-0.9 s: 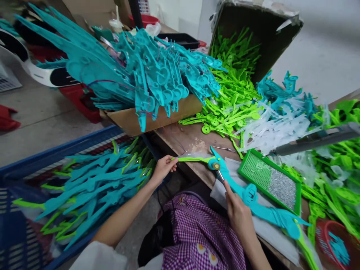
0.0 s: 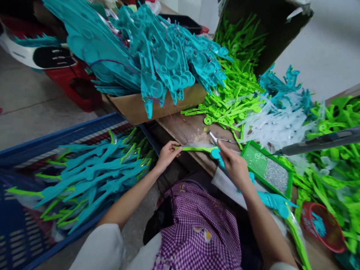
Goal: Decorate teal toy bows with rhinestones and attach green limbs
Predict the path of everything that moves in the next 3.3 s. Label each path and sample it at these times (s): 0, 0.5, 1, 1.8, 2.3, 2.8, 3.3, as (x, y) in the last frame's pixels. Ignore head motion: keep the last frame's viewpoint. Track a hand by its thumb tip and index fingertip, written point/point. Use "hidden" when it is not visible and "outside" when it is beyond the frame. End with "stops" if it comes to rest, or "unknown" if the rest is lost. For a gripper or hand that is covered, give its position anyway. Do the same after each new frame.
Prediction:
teal toy bow with green limbs: (251, 184) (254, 179) (256, 175) (264, 177) (271, 174) (290, 170) (292, 168)
small hammer with black handle: (215, 141) (221, 140) (236, 145) stops
left hand: (184, 149)/(181, 146) (190, 144)/(185, 144) (214, 147)/(215, 131) (247, 168)/(249, 163) (261, 160)/(246, 163) (242, 150)/(246, 144) (229, 138)/(228, 131)
right hand: (220, 153)/(218, 141) (234, 150)/(231, 138) (250, 176)/(251, 172) (282, 192)/(280, 186) (306, 221)/(313, 215) (337, 215)/(342, 203) (343, 211)/(346, 195)

